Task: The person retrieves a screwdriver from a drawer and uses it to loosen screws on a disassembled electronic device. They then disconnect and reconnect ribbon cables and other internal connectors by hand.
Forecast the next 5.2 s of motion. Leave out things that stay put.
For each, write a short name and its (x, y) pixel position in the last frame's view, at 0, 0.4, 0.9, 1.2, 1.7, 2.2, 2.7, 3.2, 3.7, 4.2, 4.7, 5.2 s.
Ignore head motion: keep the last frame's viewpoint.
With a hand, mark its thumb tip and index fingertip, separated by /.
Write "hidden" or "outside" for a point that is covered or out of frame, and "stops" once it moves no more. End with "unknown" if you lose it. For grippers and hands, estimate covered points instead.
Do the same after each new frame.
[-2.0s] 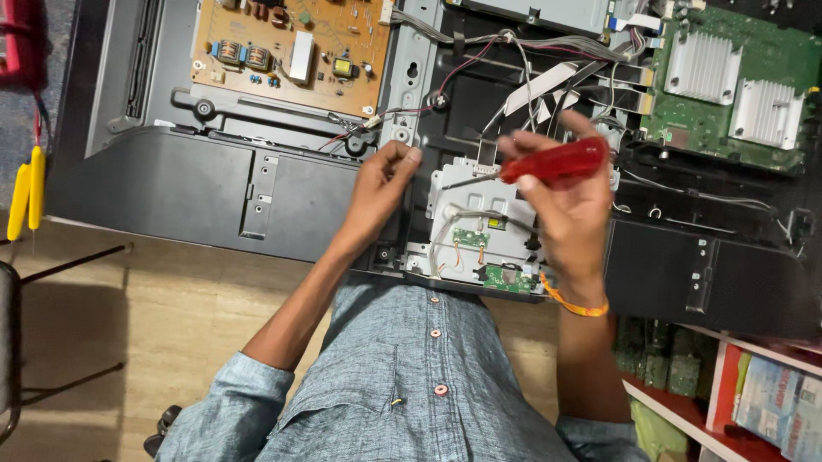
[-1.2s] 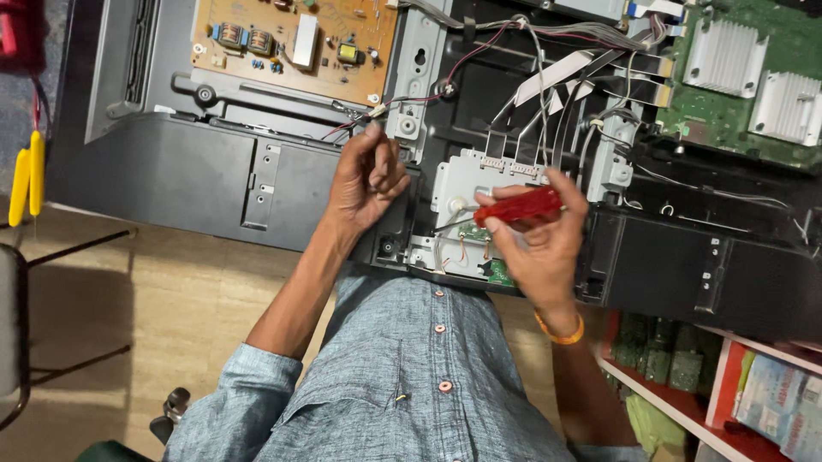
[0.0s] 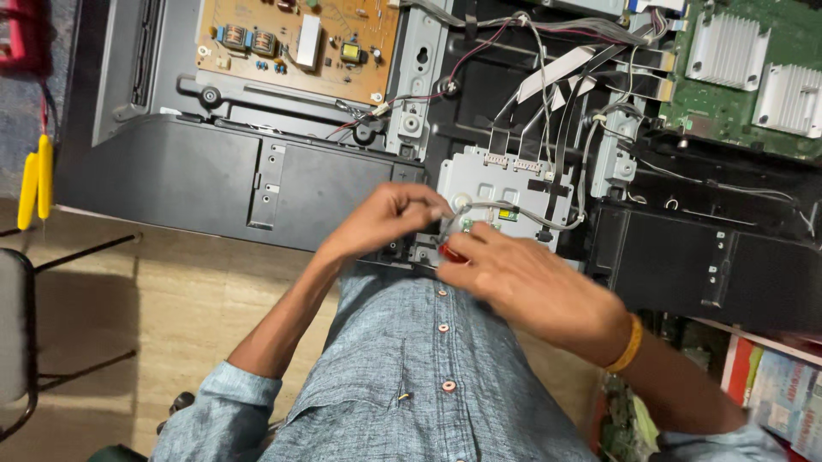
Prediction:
red-handled screwdriver: (451, 252) (448, 245) (449, 238) (449, 233) (471, 235) (621, 218) (649, 296) (640, 298) (632, 295) (617, 293) (605, 294) (618, 298)
left hand: (434, 214)/(445, 216) (440, 248)/(451, 235) (451, 252)/(443, 229) (444, 242)/(440, 233) (441, 255)/(437, 222) (464, 180)/(470, 221) (468, 178)/(454, 223) (483, 182)/(471, 229) (492, 187)/(479, 230) (522, 204)/(500, 234) (567, 284)/(583, 272) (585, 285)/(590, 280)
right hand: (475, 291)/(447, 274) (460, 275)/(470, 248) (432, 274)/(438, 239) (442, 269)/(435, 216) (459, 249)/(454, 207) (644, 214)/(701, 186) (649, 291)/(706, 285) (634, 292)/(687, 288) (620, 291)/(672, 288) (597, 290)/(633, 284) (618, 318)/(616, 305) (616, 279)/(653, 279)

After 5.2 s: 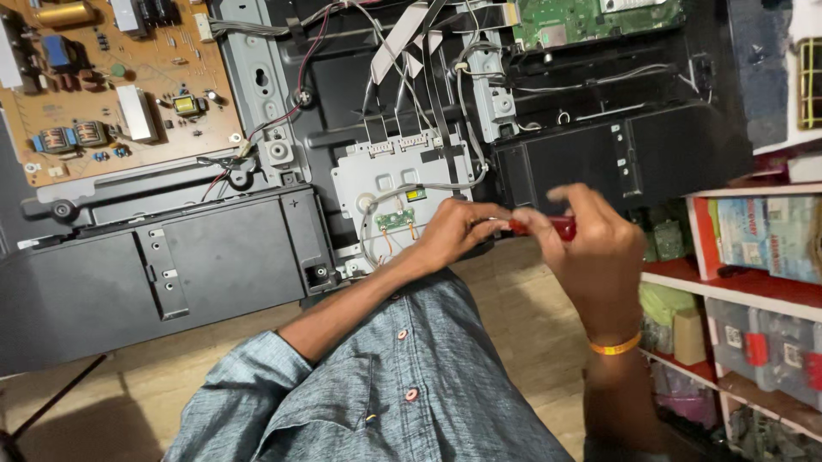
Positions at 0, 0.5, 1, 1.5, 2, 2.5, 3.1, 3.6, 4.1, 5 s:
red-handled screwdriver: (534, 227) (520, 222) (522, 206) (604, 210) (583, 193) (544, 180) (519, 160) (517, 145) (509, 148) (522, 155)
left hand: (506, 225)/(511, 218) (505, 222)/(499, 215) (513, 219)/(489, 200) (460, 176)/(473, 198) (418, 144)/(414, 186) (394, 133)/(388, 187) (463, 150)/(468, 172) (488, 164)/(492, 158) (487, 175)/(493, 162) (496, 177)/(507, 146)
right hand: (519, 214)/(550, 200) (502, 241)/(522, 189) (503, 222)/(519, 186) (623, 214)/(657, 193) (598, 185)/(644, 173) (548, 174)/(572, 150) (510, 143)/(533, 144) (508, 164)/(496, 119) (507, 155)/(516, 118) (515, 158)/(527, 117)

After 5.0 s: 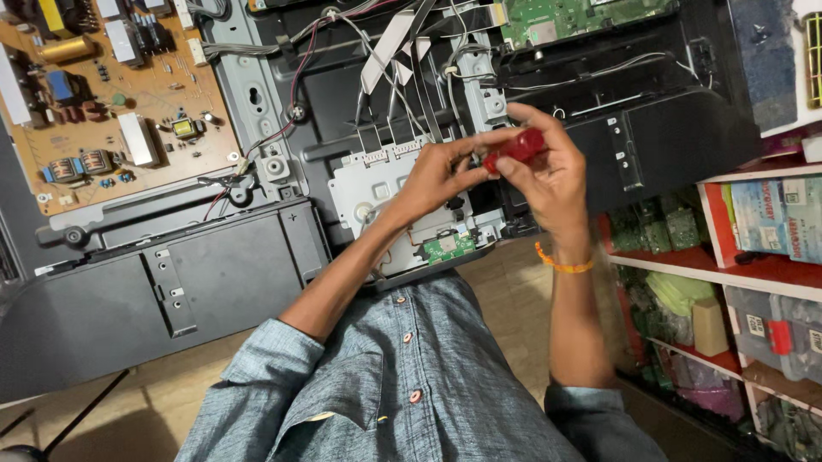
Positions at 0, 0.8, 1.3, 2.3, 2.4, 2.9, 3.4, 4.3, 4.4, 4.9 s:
red-handled screwdriver: (510, 151) (516, 151) (508, 149) (534, 119) (522, 109) (400, 97) (328, 134) (48, 243) outside outside
left hand: (487, 175)/(496, 143) (491, 172)/(490, 159) (491, 181)/(482, 153) (408, 130)/(415, 172) (371, 132)/(382, 174) outside outside (52, 296)/(66, 297) outside/(13, 333) outside
right hand: (500, 156)/(510, 114) (488, 156)/(507, 125) (481, 166)/(494, 130) (539, 132)/(601, 90) (523, 125)/(582, 82) (388, 101)/(438, 45) (319, 150)/(347, 99) (122, 263)/(113, 226) (150, 256)/(142, 229) (292, 252)/(288, 242)

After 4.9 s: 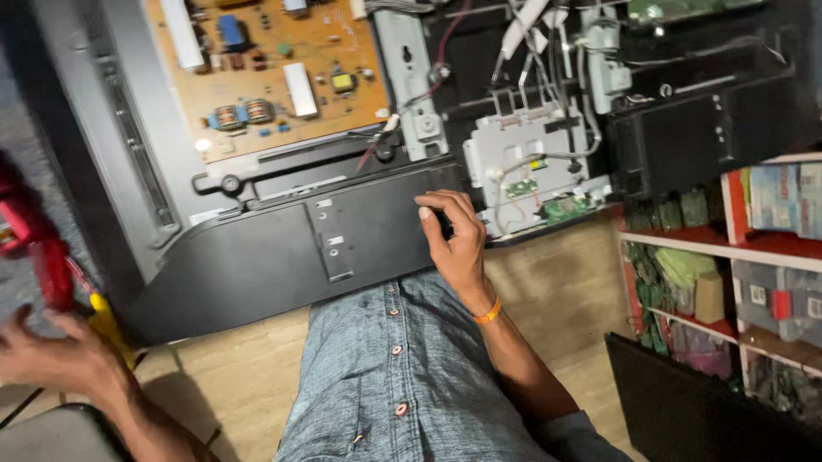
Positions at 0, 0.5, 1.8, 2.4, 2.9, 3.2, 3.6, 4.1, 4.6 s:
left hand: (57, 325)/(37, 316) (393, 185)/(388, 174) (581, 222)/(566, 193) (584, 219)/(568, 187) (582, 220)/(565, 190) (583, 222)/(567, 194) (587, 222)/(571, 195) (593, 217)/(580, 189) (590, 216)/(583, 196)
right hand: (426, 208)/(424, 198) (600, 156)/(601, 147) (575, 187)/(573, 162) (572, 185)/(574, 147) (568, 187)/(567, 142) (567, 184)/(573, 157) (568, 182)/(586, 167) (581, 179)/(589, 146) (597, 191)/(608, 153)

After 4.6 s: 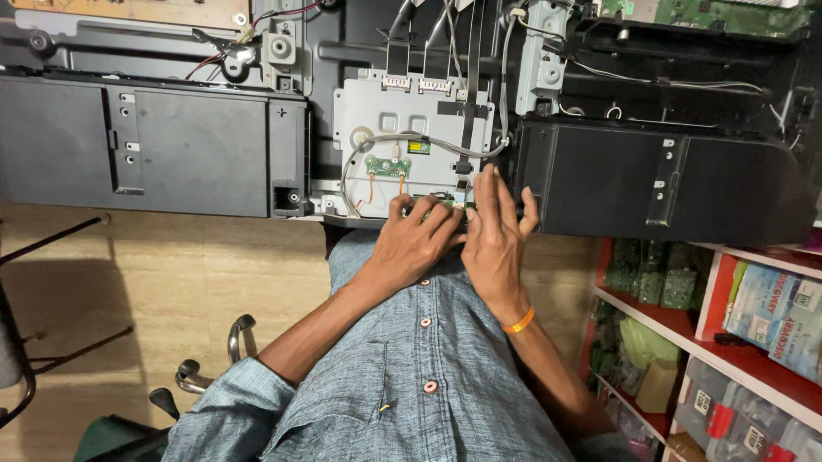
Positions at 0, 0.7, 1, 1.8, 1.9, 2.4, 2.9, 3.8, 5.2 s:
left hand: (461, 239)/(458, 212) (469, 215)/(445, 166) (462, 213)/(446, 165) (448, 203)/(451, 172) (445, 199)/(449, 171) (429, 203)/(444, 158) (438, 202)/(461, 167) (425, 200)/(443, 164) (450, 208)/(441, 196)
right hand: (474, 211)/(491, 169) (482, 181)/(499, 136) (471, 196)/(483, 145) (469, 185)/(475, 160) (466, 183)/(471, 158) (478, 174)/(473, 150) (470, 203)/(481, 164) (463, 202)/(488, 143) (459, 192)/(466, 143)

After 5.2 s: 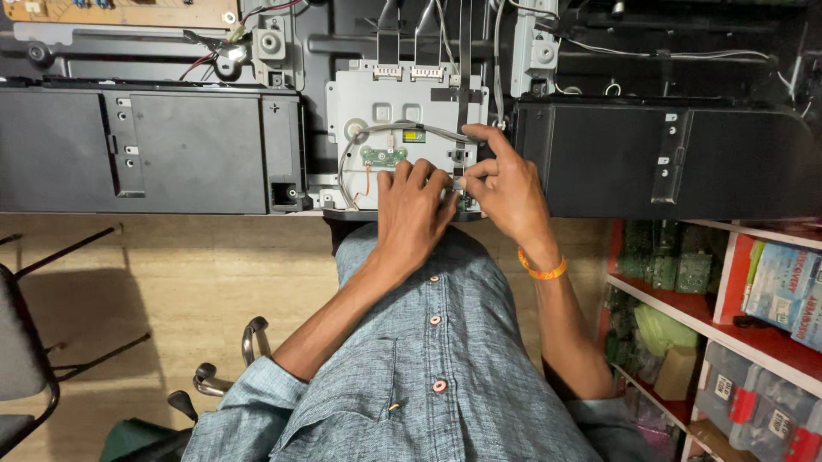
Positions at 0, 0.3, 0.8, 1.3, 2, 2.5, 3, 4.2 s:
left hand: (454, 196)/(445, 184) (452, 195)/(444, 188) (452, 199)/(447, 189) (451, 200)/(447, 192) (447, 213)/(455, 185) stops
right hand: (463, 180)/(468, 129) (463, 182)/(466, 125) (461, 179)/(470, 120) (463, 175)/(472, 140) (462, 178)/(459, 143) (461, 177)/(457, 144) (460, 179)/(459, 139) (481, 154)/(488, 139)

